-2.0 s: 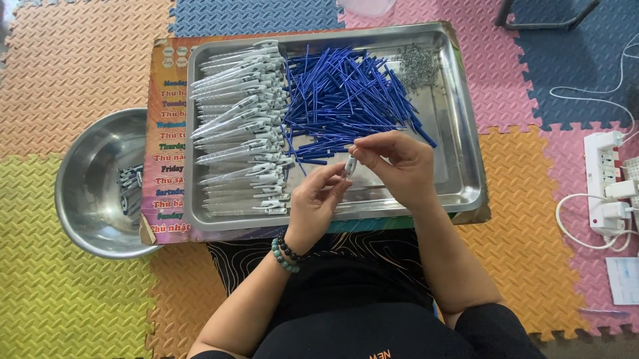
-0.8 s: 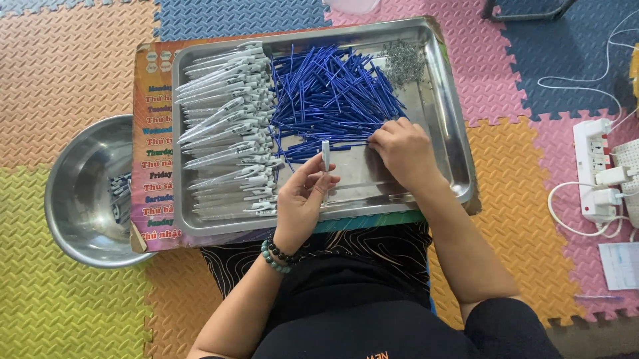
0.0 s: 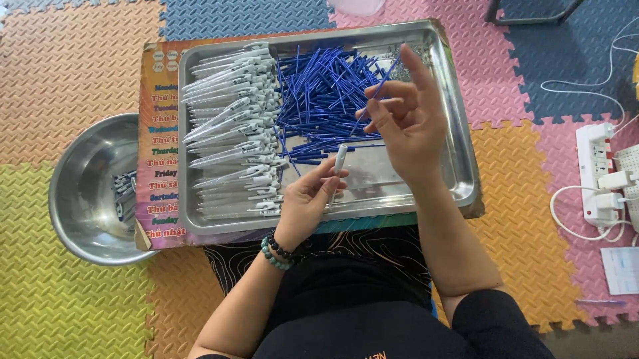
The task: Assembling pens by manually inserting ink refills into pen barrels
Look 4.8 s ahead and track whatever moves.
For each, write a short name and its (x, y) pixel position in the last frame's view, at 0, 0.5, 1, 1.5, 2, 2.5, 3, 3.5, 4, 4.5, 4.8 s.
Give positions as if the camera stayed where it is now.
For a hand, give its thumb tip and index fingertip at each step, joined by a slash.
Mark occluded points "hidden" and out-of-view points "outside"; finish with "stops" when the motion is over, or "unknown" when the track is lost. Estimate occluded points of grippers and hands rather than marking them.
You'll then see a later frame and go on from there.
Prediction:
thin blue ink refill: (377, 90) (348, 130) hidden hidden hidden hidden hidden hidden hidden hidden hidden
short blue pen plunger: hidden hidden (401, 160) (384, 142) (359, 118) (364, 114) (355, 124) (355, 132) (350, 137) hidden hidden
right hand: (369, 106)/(408, 52) (346, 141)/(346, 111) (405, 160)/(406, 149) (381, 148)/(379, 125) (365, 115)/(369, 97) (369, 109)/(375, 91) (360, 120)/(363, 104) (361, 125)/(359, 112) (355, 129)/(351, 122) (351, 137)/(347, 132) (350, 138)/(348, 135)

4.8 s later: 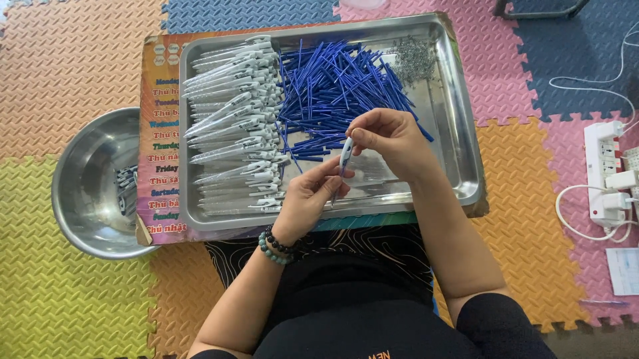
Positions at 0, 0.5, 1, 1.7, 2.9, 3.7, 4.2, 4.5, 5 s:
white and clear pen barrel: (341, 168) (342, 168) (343, 169) (342, 169) (343, 173) (110, 136) (117, 211) hidden hidden
left hand: (338, 179)/(342, 154) (339, 179)/(343, 155) (339, 180)/(342, 156) (339, 181)/(343, 157) (340, 181)/(345, 157) (138, 154)/(109, 134) (117, 208)/(105, 204) (111, 206)/(98, 202) (246, 180)/(250, 171)
right hand: (354, 132)/(352, 129) (355, 136)/(354, 133) (354, 138)/(351, 133) (359, 134)/(356, 136) (354, 138)/(366, 137) (416, 89)/(402, 97) (460, 69)/(461, 73) (415, 100)/(407, 90) (425, 106)/(425, 104)

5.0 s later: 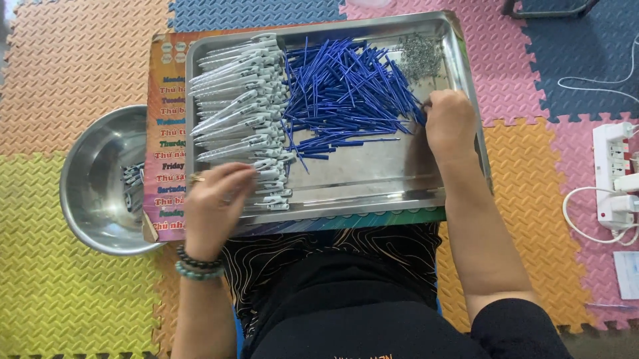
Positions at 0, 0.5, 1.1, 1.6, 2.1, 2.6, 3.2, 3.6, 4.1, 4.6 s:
thin blue ink refill: hidden hidden hidden hidden hidden hidden (393, 102) (397, 91) (378, 111) (369, 120)
left hand: (252, 182)/(256, 173) (270, 170)/(274, 161) (345, 169)/(343, 152) (348, 176)/(345, 158) (340, 173)/(339, 155) (340, 177)/(338, 153) (341, 181)/(341, 156) (344, 182)/(345, 159) stops
right hand: (432, 106)/(432, 105) (417, 91)/(415, 83) (357, 134)/(356, 127) (353, 146)/(350, 140) (382, 115)/(382, 115) (380, 117)/(376, 108) (382, 107)/(404, 56) (399, 93)/(430, 51) (385, 106)/(411, 61) (371, 122)/(385, 77)

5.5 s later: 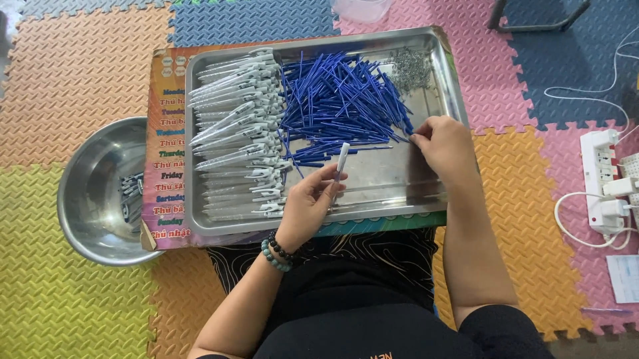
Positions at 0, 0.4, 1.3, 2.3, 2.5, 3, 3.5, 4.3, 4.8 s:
short blue pen plunger: hidden (385, 145) (356, 126) (349, 132) (350, 131) (352, 136) (350, 137) hidden hidden
right hand: (418, 139)/(418, 136) (384, 139)/(377, 116) (354, 134)/(359, 107) (349, 133)/(346, 120) (348, 138)/(349, 125) (356, 129)/(351, 124) (355, 128)/(348, 123) (354, 131)/(348, 126) (351, 136)/(347, 134)

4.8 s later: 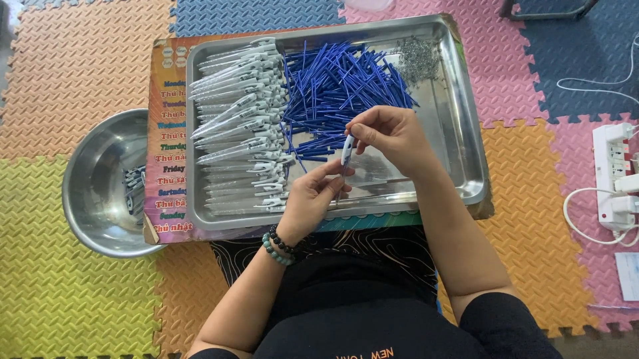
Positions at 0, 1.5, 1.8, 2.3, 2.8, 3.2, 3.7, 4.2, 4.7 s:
white and clear pen barrel: (343, 165) (333, 160) (135, 138) hidden hidden hidden hidden hidden hidden
white and clear pen barrel: hidden hidden hidden hidden hidden hidden (309, 160) (342, 164) (346, 164)
left hand: (339, 181)/(342, 157) (333, 179)/(330, 155) (143, 159)/(120, 137) (103, 189)/(87, 185) (222, 164)/(224, 154) (232, 162)/(236, 155) (320, 166)/(321, 155) (345, 176)/(344, 156) (348, 178)/(346, 158)
right hand: (355, 129)/(351, 127) (354, 123)/(345, 107) (404, 100)/(404, 85) (436, 94)/(433, 84) (417, 93)/(414, 89) (406, 94)/(408, 91) (418, 98)/(404, 78) (365, 126)/(365, 109) (359, 144)/(356, 131)

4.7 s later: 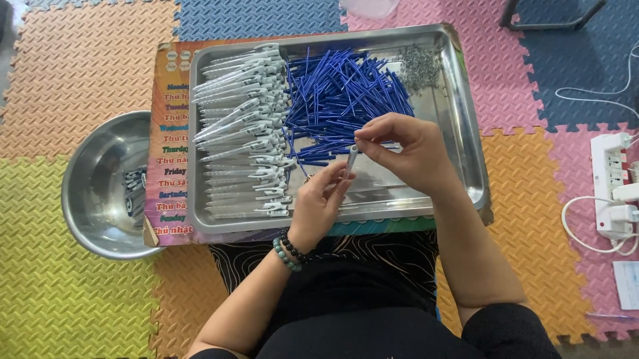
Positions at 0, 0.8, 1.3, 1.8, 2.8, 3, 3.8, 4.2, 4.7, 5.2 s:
white and clear pen barrel: (348, 168) (329, 154) (345, 165) (350, 165) (355, 168) (368, 171) (356, 180) (361, 162) (371, 162) (365, 163)
thin blue ink refill: hidden hidden (386, 73) (365, 115) hidden hidden hidden hidden hidden hidden
left hand: (350, 182)/(348, 161) (333, 173)/(323, 146) (344, 185)/(344, 152) (346, 187)/(347, 155) (354, 188)/(355, 157) (365, 187)/(366, 159) (361, 194)/(356, 169) (366, 177)/(368, 152) (373, 175)/(379, 151) (365, 180)/(372, 152)
right hand: (362, 148)/(359, 135) (384, 124)/(383, 124) (384, 81)/(413, 35) (366, 109)/(378, 73) (369, 143)/(369, 134) (387, 147)/(385, 140) (453, 196)/(458, 182) outside outside outside/(618, 335)

